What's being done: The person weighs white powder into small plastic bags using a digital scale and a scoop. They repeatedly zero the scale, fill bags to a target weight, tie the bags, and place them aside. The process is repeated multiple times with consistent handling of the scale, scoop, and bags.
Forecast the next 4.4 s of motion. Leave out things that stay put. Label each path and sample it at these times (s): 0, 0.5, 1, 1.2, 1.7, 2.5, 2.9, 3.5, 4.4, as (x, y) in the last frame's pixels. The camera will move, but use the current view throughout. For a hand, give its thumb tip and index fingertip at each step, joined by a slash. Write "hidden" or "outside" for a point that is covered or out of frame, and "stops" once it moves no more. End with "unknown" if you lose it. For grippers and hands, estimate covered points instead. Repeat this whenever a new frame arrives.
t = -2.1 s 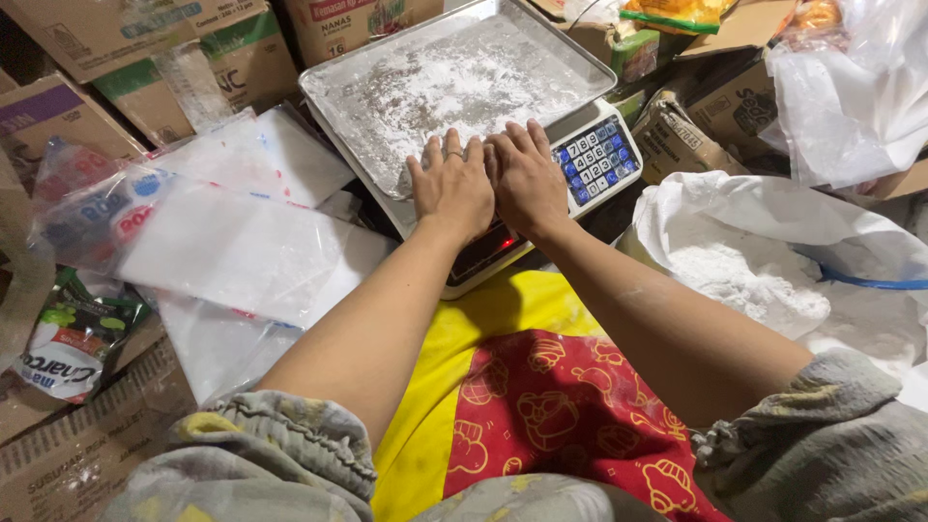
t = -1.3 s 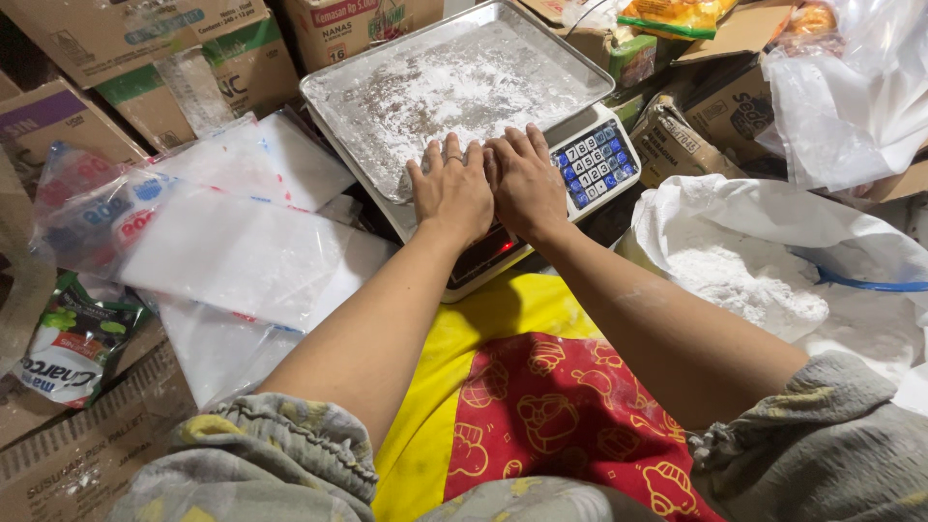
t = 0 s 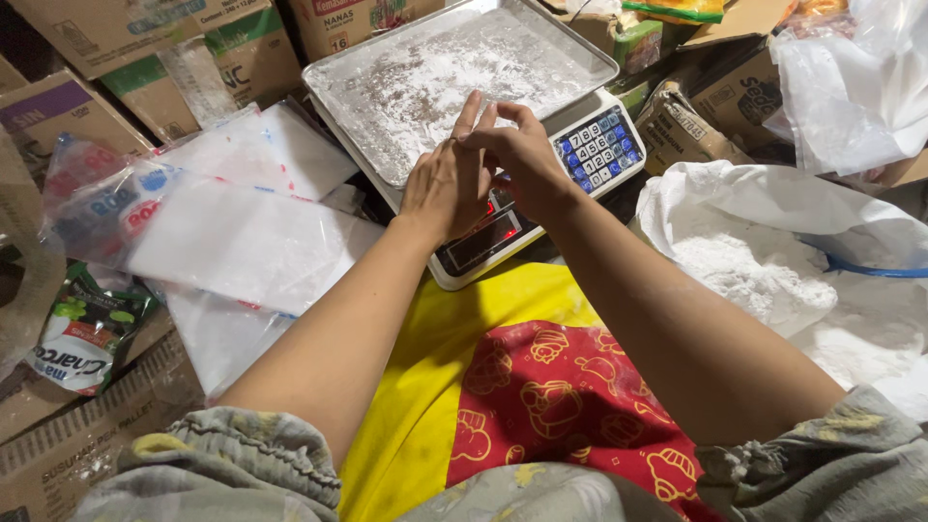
metal scale tray: (458, 78) (458, 78) (455, 82) (461, 84) (472, 65) (791, 134) (827, 142) (845, 164) outside
left hand: (480, 169)/(486, 100) (479, 179)/(502, 114) (392, 147)/(364, 123) (380, 138)/(333, 117) (371, 101)/(391, 112) (728, 71)/(686, 105) (849, 70)/(791, 82) (901, 97)/(854, 94) (915, 50)/(865, 53)
right hand: (469, 139)/(492, 111) (459, 147)/(480, 134) (494, 134)/(492, 141) (499, 141)/(493, 141) (524, 120)/(522, 123) (811, 155)/(850, 80) (859, 161)/(848, 131) outside/(902, 142) (845, 284)/(808, 272)

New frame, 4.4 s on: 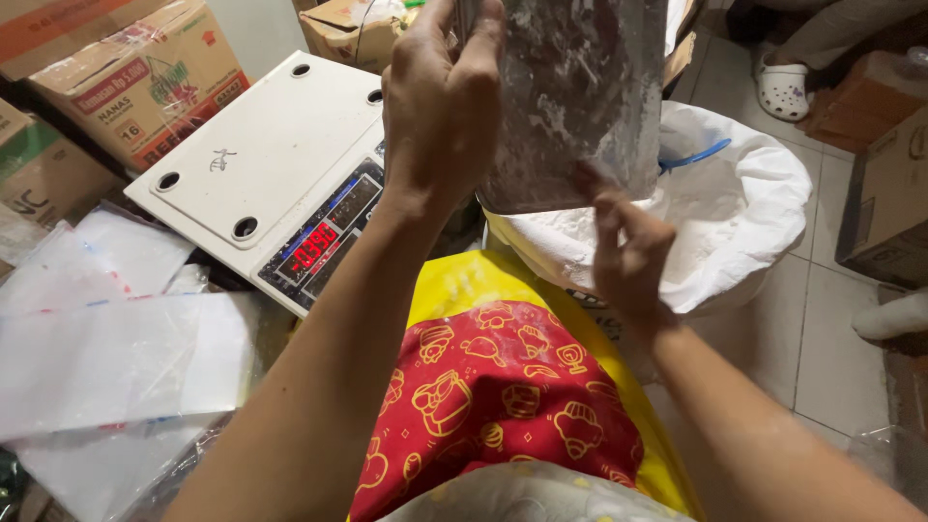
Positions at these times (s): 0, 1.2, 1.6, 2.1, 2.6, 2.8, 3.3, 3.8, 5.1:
metal scale tray: (566, 84) (547, 69) (551, 58) (554, 73) (534, 80) (546, 88) (434, 93) (261, 138) (244, 149)
left hand: (487, 5)/(486, 13) outside/(477, 16) outside outside/(453, 34) outside/(445, 37) (433, 10)/(443, 23) (309, 106)/(342, 121) (152, 207)/(192, 200) (154, 225)/(160, 234)
right hand: (605, 198)/(590, 195) (627, 176)/(617, 169) (654, 167)/(635, 142) (597, 175)/(591, 155) (618, 167)/(605, 141) (638, 146)/(626, 160) (564, 133)/(551, 148) (363, 145)/(362, 144) (340, 138)/(337, 147)

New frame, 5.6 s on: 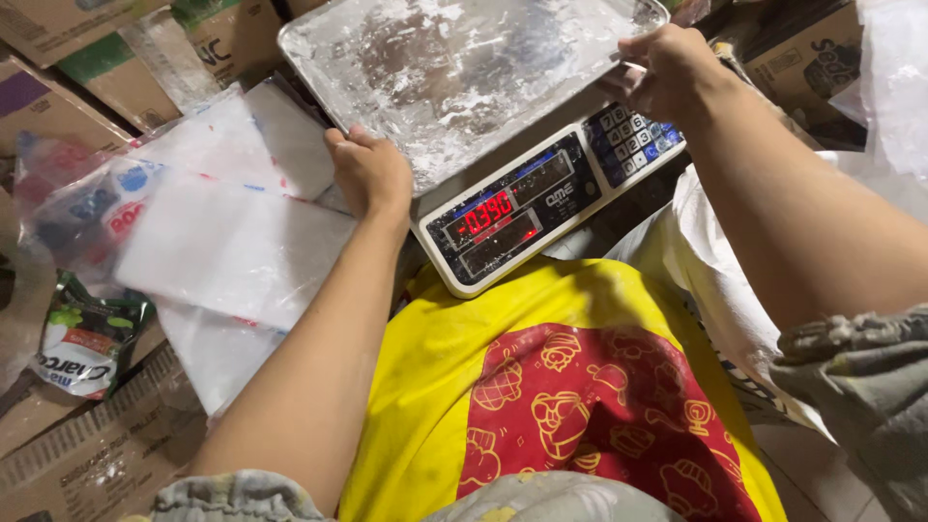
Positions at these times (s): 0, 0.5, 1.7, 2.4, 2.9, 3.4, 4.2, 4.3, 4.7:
left hand: (352, 127)/(354, 133) (351, 126)/(344, 132) (352, 130)/(361, 152) (344, 136)/(320, 132) (399, 155)/(383, 141) (469, 145)/(462, 216) (383, 230)/(352, 184) (374, 253)/(315, 220) (307, 277)/(296, 252)
right hand: (624, 40)/(620, 46) (617, 42)/(617, 47) (648, 33)/(662, 13) (672, 61)/(679, 72) (640, 116)/(645, 84) (592, 107)/(568, 149) (407, 222)/(399, 197) (398, 240)/(391, 223) (369, 272)/(365, 258)

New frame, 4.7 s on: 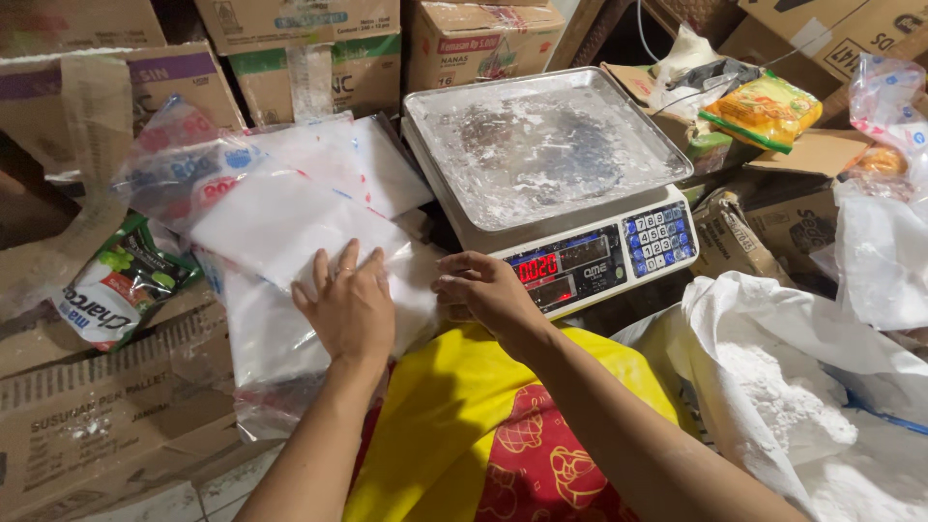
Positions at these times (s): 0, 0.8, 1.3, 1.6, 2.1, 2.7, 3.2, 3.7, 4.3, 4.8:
stack of clear plastic bags: (302, 239) (286, 204) (144, 117) (286, 196) (294, 211) (281, 219) (307, 221) stops
small clear plastic bag: hidden hidden hidden hidden (401, 184) (467, 186) (684, 171) (646, 259) (656, 287) (658, 283)
left hand: (382, 274)/(378, 252) (227, 192)/(226, 167) (74, 86)/(103, 86) (313, 160)/(314, 147) (348, 176)/(343, 166) (353, 217)/(349, 199) (541, 206)/(527, 190) (626, 249)/(607, 249) (660, 291)/(629, 296) (647, 281)/(637, 282)
right hand: (443, 280)/(437, 269) (356, 259)/(388, 225) (364, 172)/(367, 143) (373, 174)/(410, 173) (391, 216)/(446, 203) (560, 162)/(546, 167) (865, 146)/(817, 131) (680, 227)/(703, 205) (676, 272)/(661, 269) (668, 281)/(662, 285)

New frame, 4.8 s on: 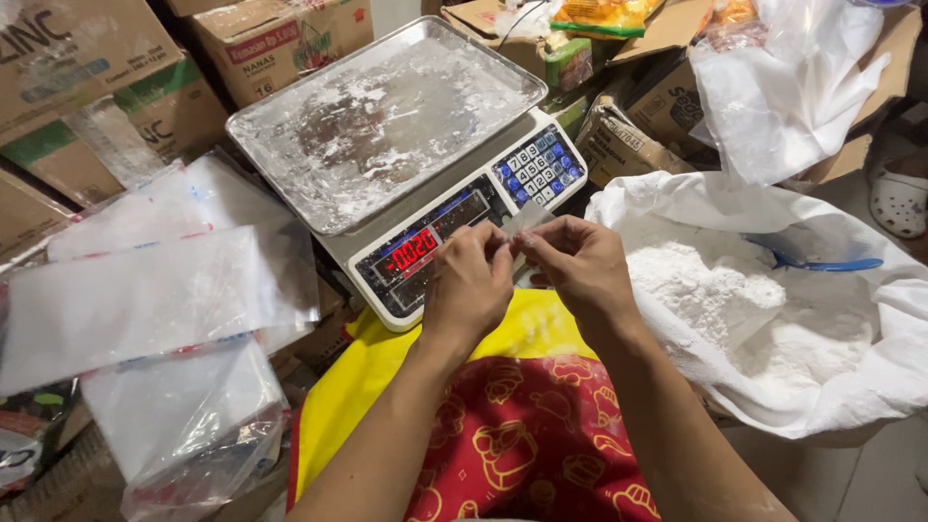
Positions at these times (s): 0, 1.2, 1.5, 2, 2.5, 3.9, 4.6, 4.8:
small clear plastic bag: (521, 239) (536, 247) (548, 276) (524, 275) (469, 294) (558, 293) stops
left hand: (506, 243)/(501, 246) (510, 241)/(511, 228) (515, 270)/(539, 253) (500, 270)/(513, 252) (382, 228)/(403, 253) (524, 288)/(543, 266) (537, 291)/(552, 269) (535, 293)/(551, 271)
right hand: (530, 234)/(527, 239) (566, 260)/(552, 252) (554, 275)/(542, 245) (536, 229)/(534, 214) (460, 150)/(478, 146) (569, 170)/(572, 167) stops

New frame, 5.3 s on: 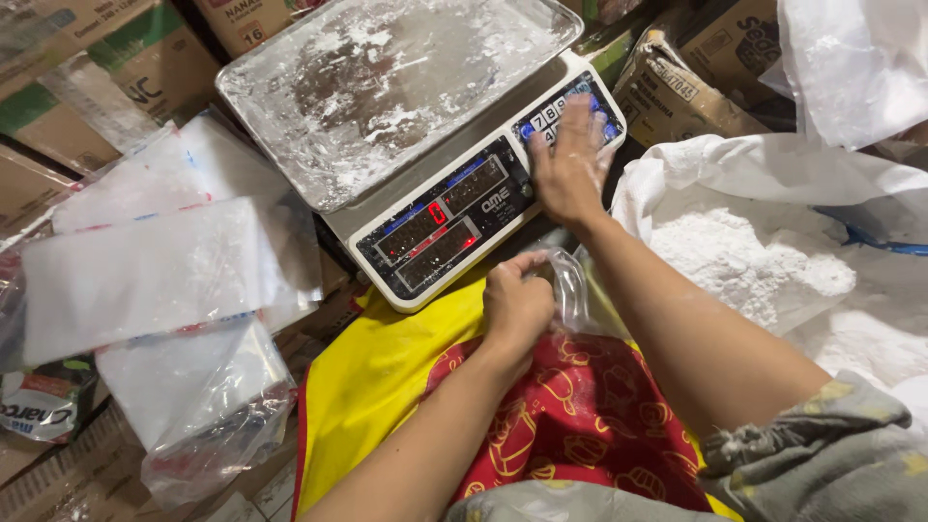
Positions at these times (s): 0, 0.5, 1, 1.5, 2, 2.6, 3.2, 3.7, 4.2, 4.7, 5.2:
small clear plastic bag: (568, 290) (582, 206) (780, 133) (782, 138) (802, 122) (790, 136) (797, 162) (802, 175) (783, 164) (764, 160) (726, 168)
left hand: (538, 288)/(549, 255) (547, 193)/(555, 149) (752, 187)/(817, 113) (735, 130)/(766, 101) (768, 117)/(757, 69) (762, 135)/(746, 90) (773, 159)/(759, 109) (780, 175)/(771, 122) (756, 168)/(740, 117) (734, 163)/(720, 116) (696, 172)/(682, 126)
right hand: (539, 138)/(577, 100) (643, 101)/(640, 95) (764, 183)/(760, 155) (863, 253)/(836, 225) (810, 293)/(794, 252) (777, 286)/(802, 237) (797, 291)/(800, 269) (767, 282)/(793, 257) (773, 275)/(763, 261) (793, 294)/(860, 233) (853, 268)/outside

